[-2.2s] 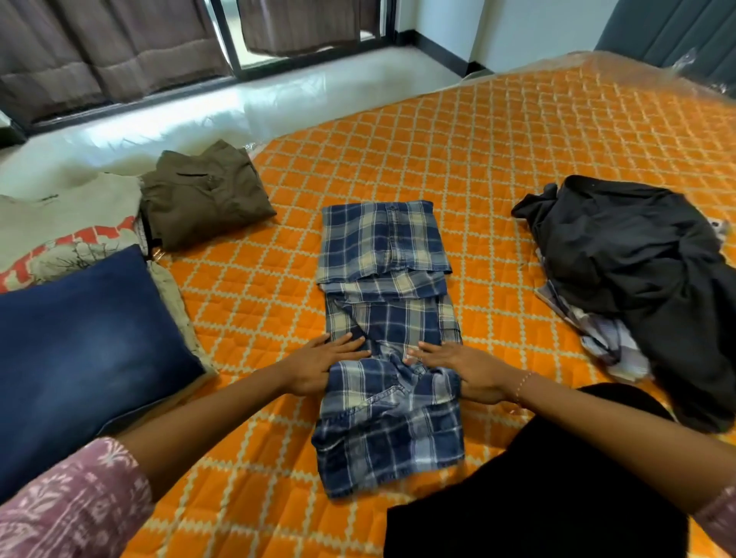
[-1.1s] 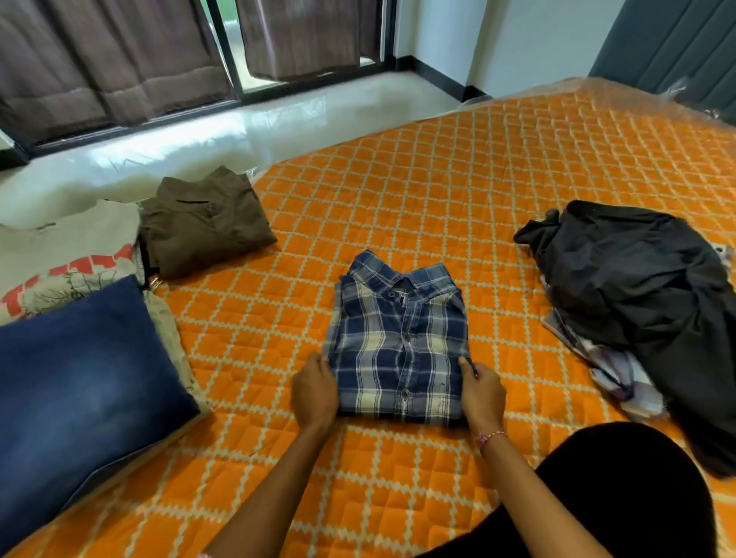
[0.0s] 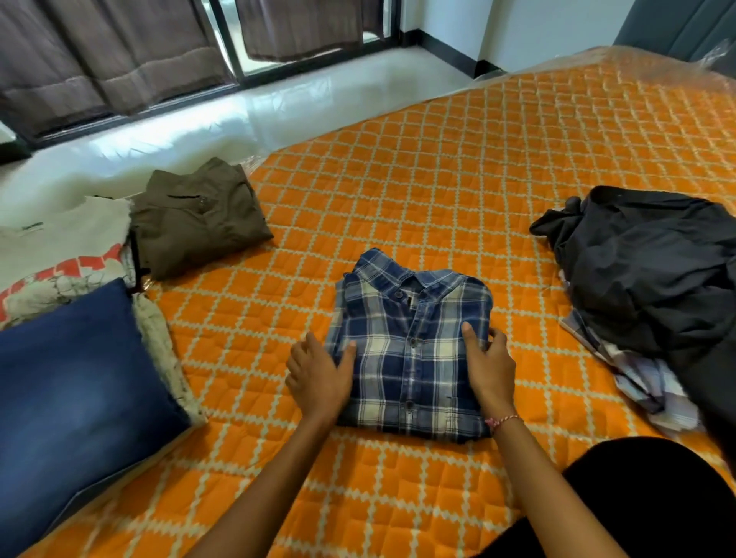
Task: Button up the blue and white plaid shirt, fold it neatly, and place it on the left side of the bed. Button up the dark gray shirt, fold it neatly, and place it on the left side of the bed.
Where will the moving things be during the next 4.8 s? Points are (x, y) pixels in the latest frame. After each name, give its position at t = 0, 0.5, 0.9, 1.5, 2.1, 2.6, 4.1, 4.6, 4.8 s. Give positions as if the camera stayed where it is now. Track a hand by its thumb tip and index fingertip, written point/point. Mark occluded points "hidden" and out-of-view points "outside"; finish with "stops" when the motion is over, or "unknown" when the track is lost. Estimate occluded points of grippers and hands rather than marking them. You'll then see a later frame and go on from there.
blue and white plaid shirt: (412, 349) (410, 360) (373, 348) (179, 192) (183, 202) (176, 213) stops
dark gray shirt: (655, 282) (655, 282) (655, 282) (655, 282) (655, 282) (655, 282) (607, 273) (515, 350) (430, 421)
left hand: (355, 337)/(309, 324) (372, 342)/(355, 329) (331, 328)/(312, 308) (142, 192)/(132, 195) (149, 213)/(123, 190) (348, 227)/(331, 199) (499, 204)/(513, 211) unknown
right hand: (461, 324)/(474, 326) (450, 340)/(443, 345) (401, 330)/(405, 324) (214, 170)/(232, 159) (251, 187)/(257, 171) (406, 256)/(405, 234) (610, 244)/(594, 233) unknown

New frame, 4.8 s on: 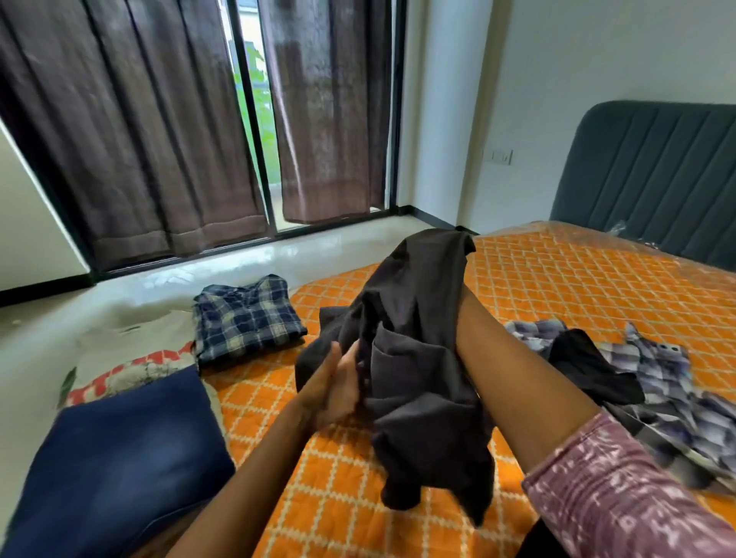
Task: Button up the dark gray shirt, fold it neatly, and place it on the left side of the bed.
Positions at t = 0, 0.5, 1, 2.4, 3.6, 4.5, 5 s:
dark gray shirt: (414, 368) (409, 373) (388, 361) (397, 358) (428, 337) (424, 232) (439, 240)
left hand: (424, 367)/(413, 318) (369, 296)/(374, 297) (389, 303)/(392, 302) (380, 236)/(381, 238) (390, 265)/(379, 260) (332, 62)/(348, 48) (378, 36)/(379, 57)

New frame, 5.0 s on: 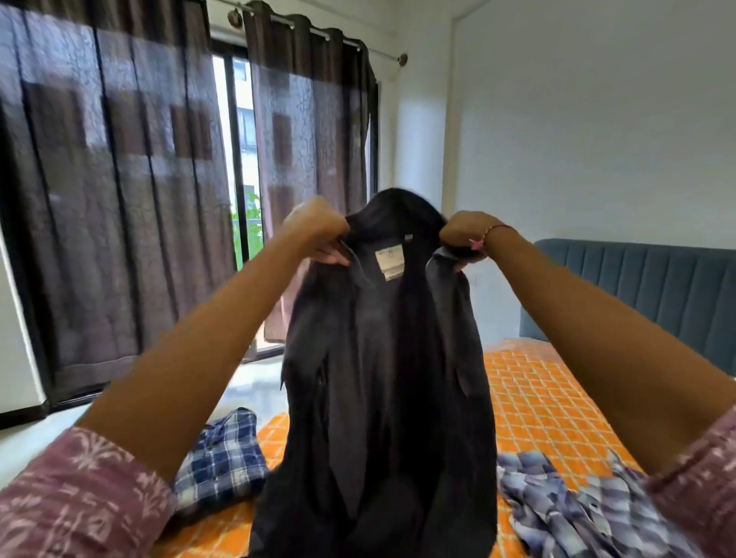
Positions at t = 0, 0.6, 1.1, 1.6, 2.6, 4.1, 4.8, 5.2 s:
dark gray shirt: (389, 391) (397, 469) (385, 508) outside outside outside stops
left hand: (335, 231)/(336, 245) (365, 330)/(366, 334) (376, 522)/(366, 492) outside outside (354, 526)/(359, 537) (354, 526)/(357, 532) (356, 521)/(350, 527)
right hand: (451, 241)/(451, 253) (413, 328)/(414, 328) (386, 511)/(399, 477) outside (370, 552)/(376, 547) (368, 531)/(367, 545) (365, 532)/(362, 540) (361, 526)/(361, 533)

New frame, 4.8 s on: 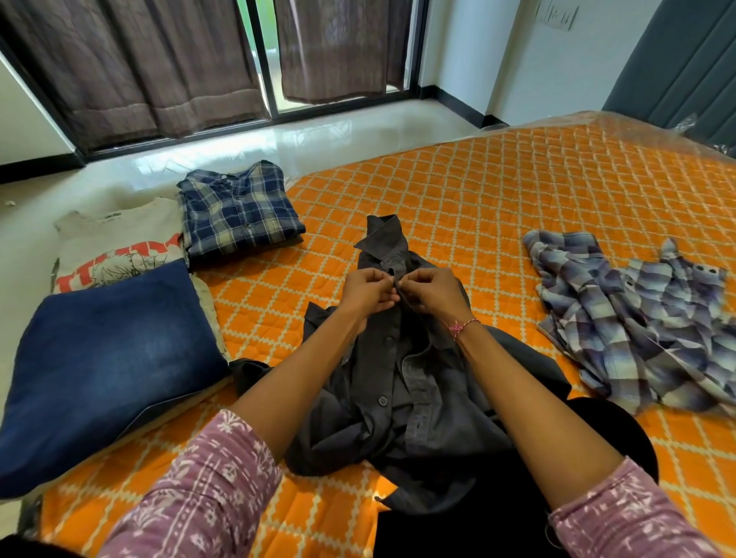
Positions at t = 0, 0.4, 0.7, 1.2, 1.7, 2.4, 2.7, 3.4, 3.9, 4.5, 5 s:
left hand: (390, 277)/(393, 282) (391, 273)/(386, 278) (392, 271)/(386, 276) (385, 310)/(387, 314) (384, 325)/(386, 327) (389, 330)/(387, 334) (390, 332)/(390, 339) (399, 311)/(400, 315) (400, 310)/(399, 315) (395, 302)/(393, 303) (415, 318)/(406, 309)
right hand: (400, 283)/(397, 289) (397, 277)/(396, 283) (400, 272)/(402, 277) (403, 255)/(407, 258) (390, 315)/(407, 311) (418, 324)/(417, 330) (413, 328)/(418, 336) (408, 317)/(409, 328) (414, 314)/(407, 314) (401, 306)/(404, 310) (414, 280)/(415, 282)

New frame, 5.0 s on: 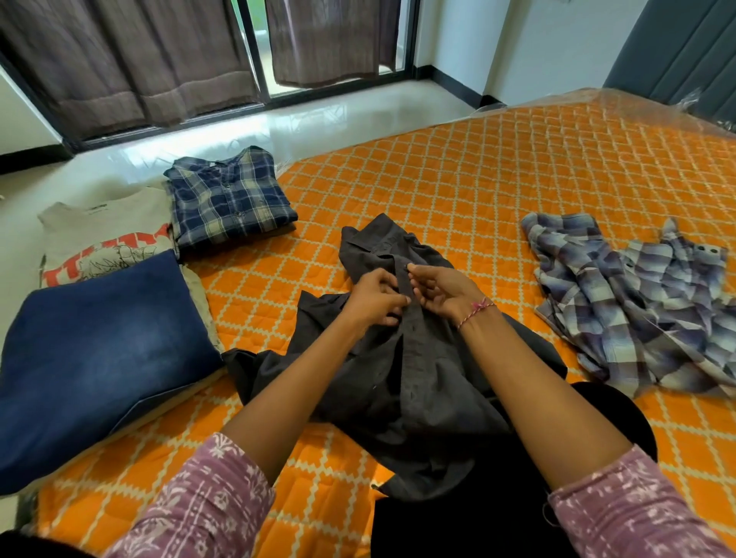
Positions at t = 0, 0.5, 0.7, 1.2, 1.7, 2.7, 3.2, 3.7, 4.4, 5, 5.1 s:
left hand: (410, 304)/(400, 296) (398, 344)/(387, 327) (386, 310)/(394, 315) (387, 317)/(387, 323) (390, 321)/(393, 319) (393, 312)/(393, 317) (406, 286)/(394, 302) (406, 286)/(405, 305) (405, 303)/(402, 301) (402, 312)/(398, 315) (400, 315)/(398, 322)
right hand: (408, 266)/(409, 268) (416, 284)/(427, 283) (404, 323)/(418, 313) (426, 321)/(427, 332) (415, 327)/(413, 331) (413, 318)/(406, 324) (408, 306)/(409, 312) (414, 294)/(415, 296) (439, 258)/(445, 266) (421, 327)/(447, 320) (425, 334)/(452, 324)

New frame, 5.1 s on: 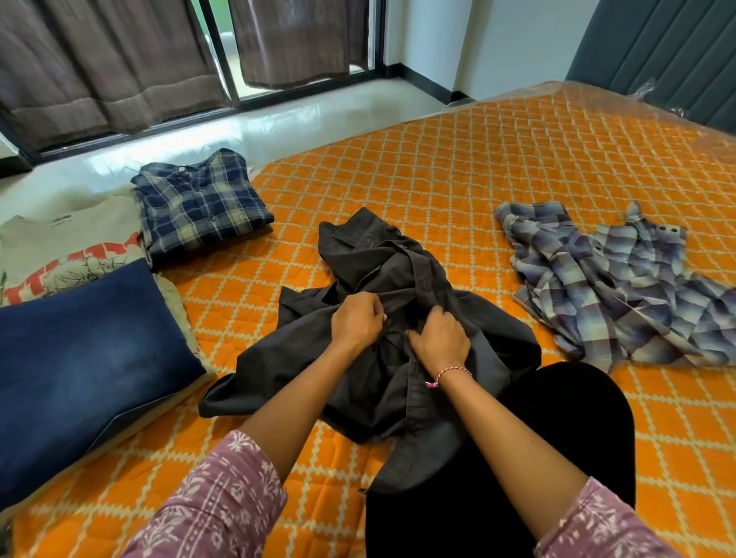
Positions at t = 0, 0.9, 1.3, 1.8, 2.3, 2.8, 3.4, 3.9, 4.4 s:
dark gray shirt: (391, 339) (394, 350) (401, 352) (401, 354) (401, 356) (407, 354) (410, 337) (409, 342) (419, 340)
left hand: (382, 310)/(380, 316) (397, 308)/(397, 316) (405, 309)/(405, 319) (405, 314)/(409, 318) (408, 315)/(411, 321) (409, 306)/(413, 315) (400, 332)/(404, 330) (423, 334)/(417, 320) (421, 328)/(414, 319)
right hand: (408, 327)/(433, 315) (410, 318)/(419, 324) (412, 311)/(416, 327) (415, 316)/(415, 329) (420, 324)/(416, 322) (416, 310)/(416, 317) (435, 248)/(438, 255) (418, 298)/(440, 306) (460, 323)/(460, 330)

